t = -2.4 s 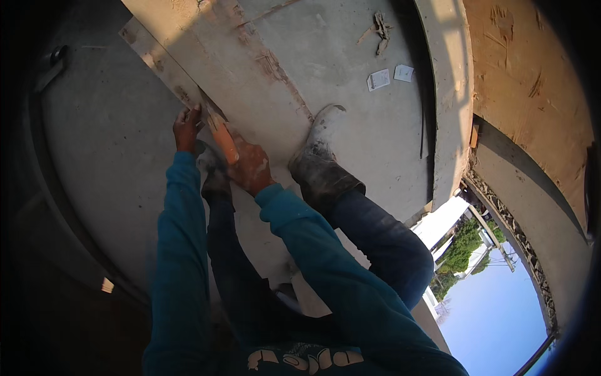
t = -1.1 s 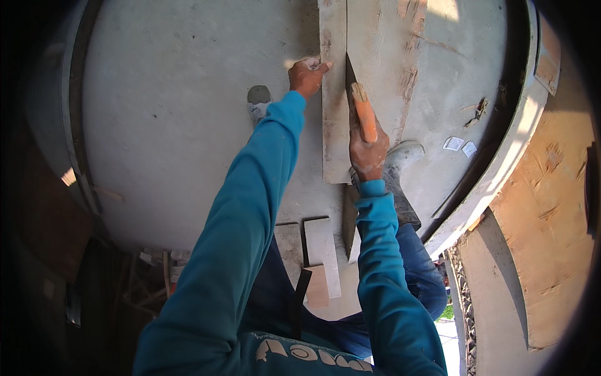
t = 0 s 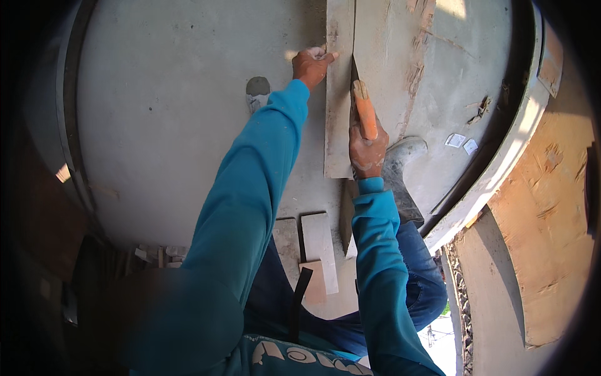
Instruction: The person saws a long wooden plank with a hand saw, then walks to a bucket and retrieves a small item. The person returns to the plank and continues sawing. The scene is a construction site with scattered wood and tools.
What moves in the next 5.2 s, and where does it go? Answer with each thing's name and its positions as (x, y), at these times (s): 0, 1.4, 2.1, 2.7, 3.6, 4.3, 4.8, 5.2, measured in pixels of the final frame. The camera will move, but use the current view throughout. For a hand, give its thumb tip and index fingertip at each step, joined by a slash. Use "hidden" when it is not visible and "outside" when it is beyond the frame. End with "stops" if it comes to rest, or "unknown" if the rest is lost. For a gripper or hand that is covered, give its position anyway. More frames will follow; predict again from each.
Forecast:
hand saw with orange handle: (361, 94) (368, 156) (358, 103) (355, 106) (360, 143) (363, 201) (364, 206) (355, 141)
left hand: (335, 53)/(318, 49) (331, 52)/(315, 50) (333, 59)/(318, 56) (331, 56)/(319, 54) (331, 87)/(321, 86) (333, 88)/(322, 87) (332, 88)/(322, 88) (329, 85)/(319, 80)
right hand: (357, 121)/(359, 103) (371, 198)/(375, 173) (351, 127)/(354, 114) (356, 134)/(361, 113) (360, 180)/(365, 159) (363, 246)/(371, 228) (365, 249)/(373, 229) (356, 165)/(364, 147)

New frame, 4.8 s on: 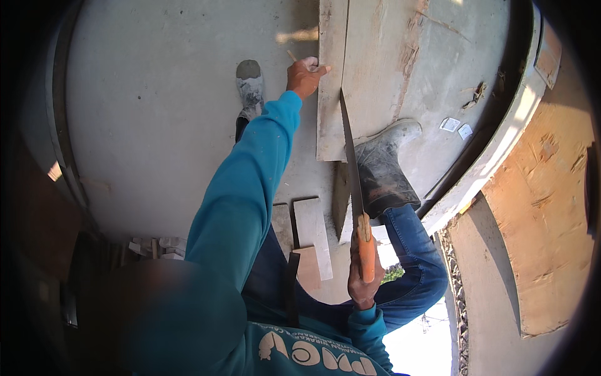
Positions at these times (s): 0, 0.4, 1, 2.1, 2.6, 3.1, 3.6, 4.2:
hand saw with orange handle: (359, 193) (352, 126) (352, 122) (362, 124) (356, 123) (354, 132) (357, 161) (358, 129)
left hand: (331, 73)/(320, 72) (328, 70)/(318, 64) (249, 157)/(245, 144) (313, 117)/(301, 105) (336, 87)/(323, 85) (338, 87)/(323, 81) stops
right hand: (357, 237)/(367, 217) (351, 151)/(360, 132) (350, 153)/(356, 138) (356, 158)/(360, 153) (348, 158)/(359, 140) (347, 169)/(355, 158) (358, 207)/(367, 185) (356, 175)/(362, 153)

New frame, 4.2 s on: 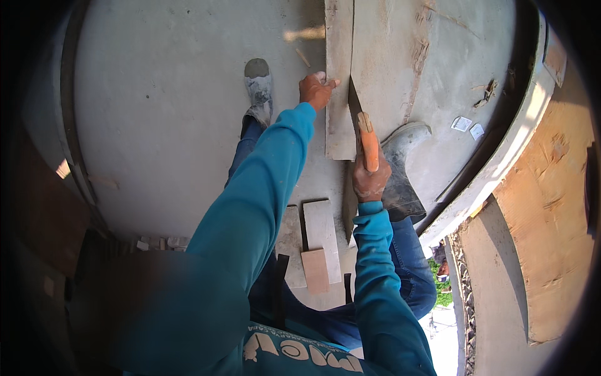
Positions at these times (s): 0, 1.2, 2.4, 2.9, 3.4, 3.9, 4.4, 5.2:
hand saw with orange handle: (363, 122) (357, 128) (340, 117) (354, 122) (362, 118) (359, 135) (356, 127) (360, 191)
left hand: (338, 80)/(322, 78) (335, 79)/(323, 76) (306, 77)/(294, 76) (329, 86)/(317, 84) (341, 85)/(324, 80) (336, 85)/(322, 83) (341, 89)/(324, 85) (334, 82)/(318, 78)
right hand: (364, 169)/(369, 147) (355, 167)/(363, 148) (332, 145)/(351, 123) (350, 149)/(359, 131) (358, 144)/(362, 134) (357, 171)/(364, 152) (353, 156)/(361, 137) (361, 229)/(367, 210)

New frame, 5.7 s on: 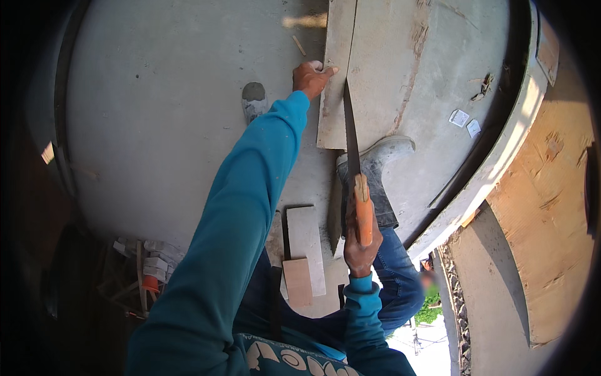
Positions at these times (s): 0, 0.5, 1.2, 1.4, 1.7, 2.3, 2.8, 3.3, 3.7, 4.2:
hand saw with orange handle: (357, 167) (356, 157) (358, 114) (356, 110) (352, 111) (364, 112) (361, 107) (361, 138) (356, 200) (357, 181)
left hand: (339, 65)/(320, 63) (338, 76)/(318, 72) (339, 85)/(324, 87) (333, 87)/(324, 83) (329, 92)/(322, 83) (337, 82)/(328, 76) stops
right hand: (355, 215)/(365, 192) (352, 199)/(362, 180) (351, 145)/(363, 125) (348, 140)/(360, 121) (347, 140)/(357, 127) (355, 147)/(367, 124) (353, 145)/(361, 131) (354, 181)/(364, 163) (350, 252)/(361, 231) (351, 225)/(362, 205)

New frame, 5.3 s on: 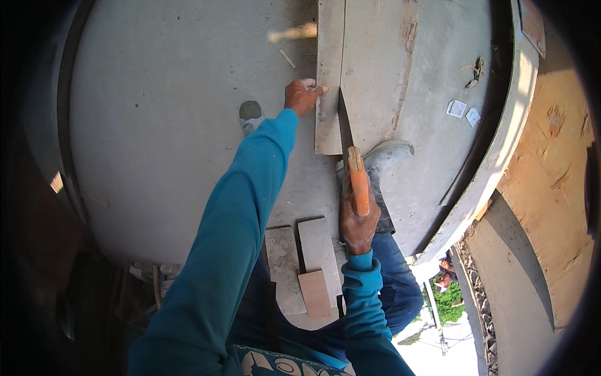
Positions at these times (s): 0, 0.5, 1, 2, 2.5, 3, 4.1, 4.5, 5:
hand saw with orange handle: (353, 152) (351, 123) (351, 110) (355, 175) (345, 138) (361, 209) (363, 148) (361, 140) (363, 134)
left hand: (327, 94)/(314, 88) (328, 87)/(315, 82) (331, 89)/(319, 84) (328, 92)/(315, 89) (327, 111)/(317, 113) (326, 114)/(316, 113) (332, 118)/(321, 112) (283, 179)/(275, 167) (268, 198)/(258, 189)
right hand: (353, 197)/(362, 176) (346, 154)/(353, 138) (347, 141)/(351, 130) (355, 207)/(360, 189) (341, 169)/(352, 151) (362, 252)/(368, 229) (357, 171)/(362, 167) (359, 166)/(361, 162) (359, 158)/(365, 147)

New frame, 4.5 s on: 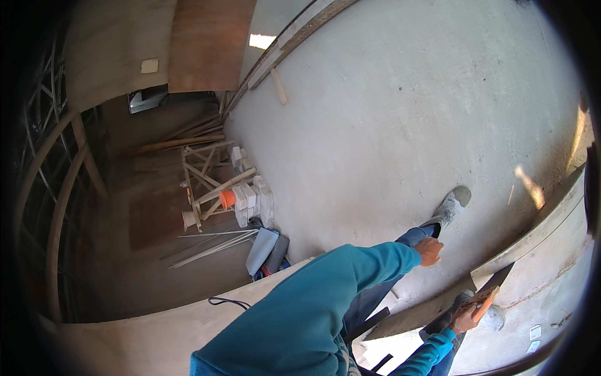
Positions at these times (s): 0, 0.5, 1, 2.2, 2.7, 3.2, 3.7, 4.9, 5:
hand saw with orange handle: (491, 291) (493, 289) (494, 286) (488, 292) (465, 318) (451, 330) (456, 323) (448, 331) (456, 323)
left hand: (439, 260)/(441, 247) (426, 261)/(426, 249) (425, 260)/(427, 247) (497, 258)/(490, 245) stops
right hand: (475, 303)/(476, 302) (477, 299)/(485, 296) (475, 300)/(479, 299) (466, 310)/(479, 304) (437, 342)/(454, 337) (420, 354)/(434, 350) (421, 352)/(438, 344) (416, 358)/(432, 350) (428, 347)/(444, 339)

